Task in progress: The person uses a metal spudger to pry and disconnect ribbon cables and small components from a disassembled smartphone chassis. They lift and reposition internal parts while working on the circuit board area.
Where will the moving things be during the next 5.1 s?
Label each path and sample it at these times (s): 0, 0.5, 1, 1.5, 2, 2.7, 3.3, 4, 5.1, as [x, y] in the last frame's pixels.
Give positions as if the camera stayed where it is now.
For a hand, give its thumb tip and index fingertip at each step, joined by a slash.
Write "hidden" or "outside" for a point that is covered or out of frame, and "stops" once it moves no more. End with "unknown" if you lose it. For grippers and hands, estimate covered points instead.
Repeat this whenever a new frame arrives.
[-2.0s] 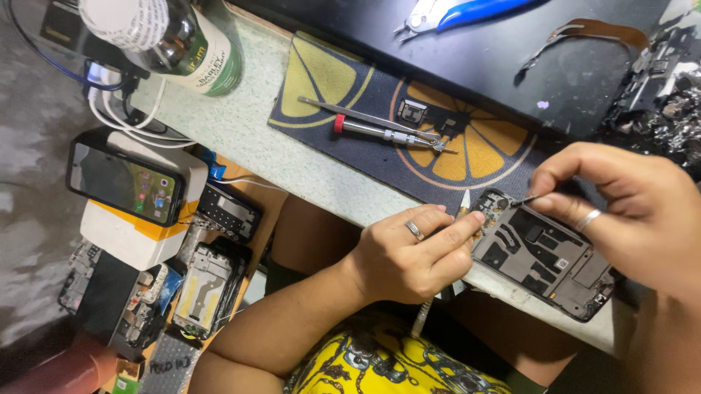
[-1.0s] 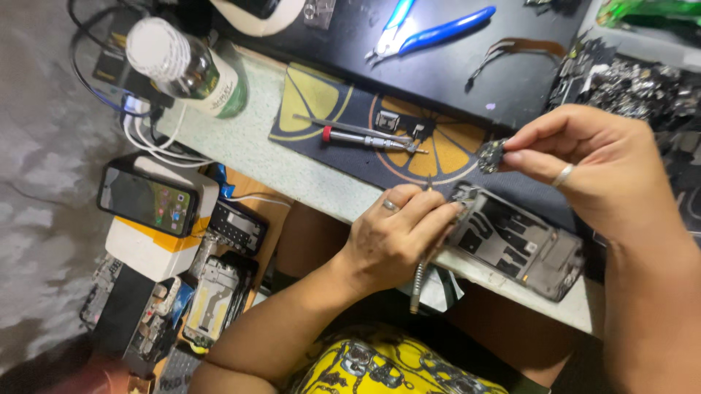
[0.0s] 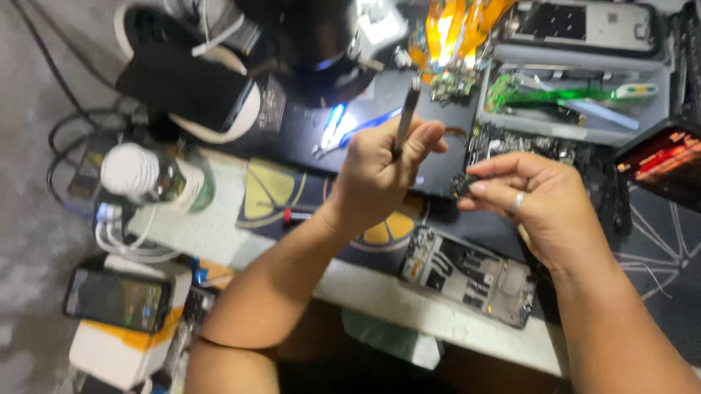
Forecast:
metal spudger with blade tip: [402, 134] [423, 162] [433, 169] [447, 199] [417, 159] [419, 162] [424, 165] [422, 163] [409, 144]
small black circuit board: [460, 186] [464, 189] [464, 189] [465, 182] [456, 187] [457, 189] [459, 197] [452, 200] [425, 178]
left hand: [434, 136]/[433, 150] [449, 190]/[445, 195] [450, 192]/[447, 190] [432, 187]/[447, 163] [439, 182]/[440, 188] [440, 183]/[436, 192] [440, 188]/[443, 192] [441, 187]/[432, 194] [424, 173]/[417, 176]
right hand: [481, 184]/[475, 171] [483, 194]/[481, 181] [480, 196]/[479, 184] [488, 191]/[486, 174] [476, 194]/[478, 162] [478, 192]/[478, 166] [479, 191]/[476, 169] [474, 196]/[470, 173] [445, 134]/[438, 117]

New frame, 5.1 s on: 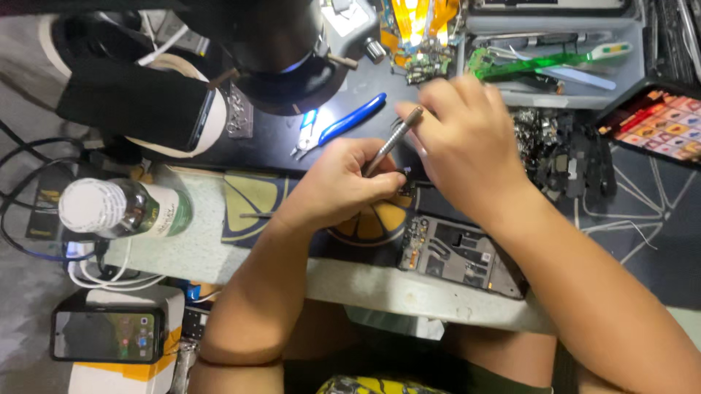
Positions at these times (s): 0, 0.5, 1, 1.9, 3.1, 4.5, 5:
metal spudger with blade tip: [384, 151] [400, 182] [416, 189] [391, 166] [396, 177] [377, 157] [378, 153]
small black circuit board: [405, 186] [422, 216] [448, 215] [422, 195] [422, 202] [415, 177] [417, 169]
orange ribbon flex cable: hidden [467, 135] [468, 195] [441, 191] stops
purple smartphone playing videos: [657, 125] [657, 125] [657, 125] [666, 130] [680, 137] [680, 137] [661, 130]
left hand: [403, 181]/[396, 184] [413, 213]/[407, 213] [433, 217]/[438, 209] [414, 188]/[411, 191] [412, 204]/[415, 202] [407, 169]/[402, 172] [407, 166]/[402, 168]
right hand: [421, 136]/[411, 119] [468, 139]/[479, 126] [472, 185]/[474, 172] [668, 101]/[676, 90] [434, 204]/[420, 171] [511, 189]/[506, 168] [692, 120]/[698, 104]

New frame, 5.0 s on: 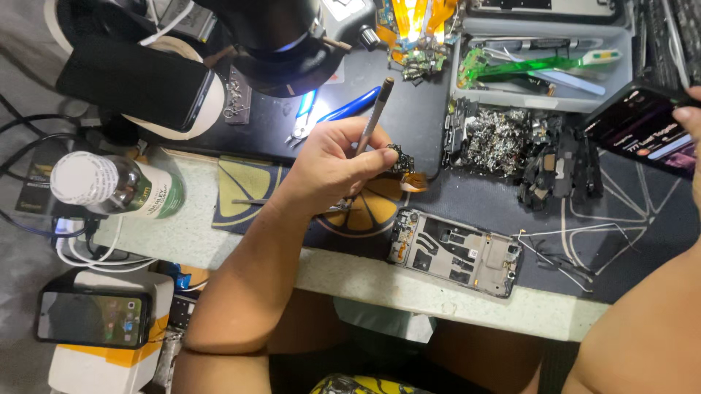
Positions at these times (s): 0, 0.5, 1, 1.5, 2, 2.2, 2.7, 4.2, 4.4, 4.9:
orange ribbon flex cable: [414, 182] [414, 182] [414, 182] [414, 182] [414, 182] [414, 182] [414, 182] [433, 175] stops
purple smartphone playing videos: [648, 131] [650, 131] [655, 131] [655, 131] [655, 124] [653, 124] [664, 121] [628, 135] stops

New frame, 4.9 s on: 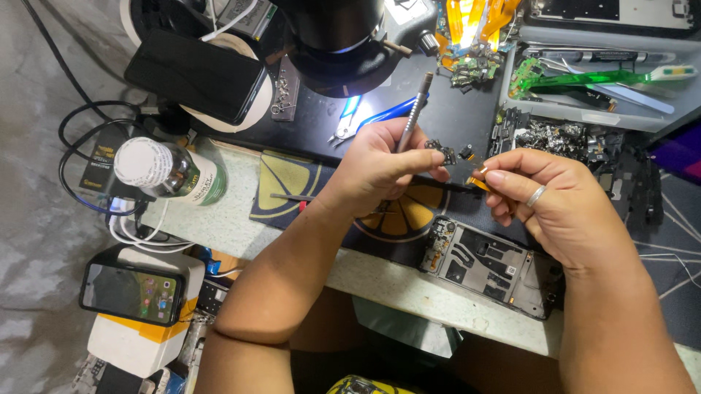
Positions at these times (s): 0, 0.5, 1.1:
orange ribbon flex cable: [479, 177] [463, 167] [481, 175]
right hand: [496, 172]/[485, 169] [484, 186]/[473, 170] [474, 187]/[473, 178]

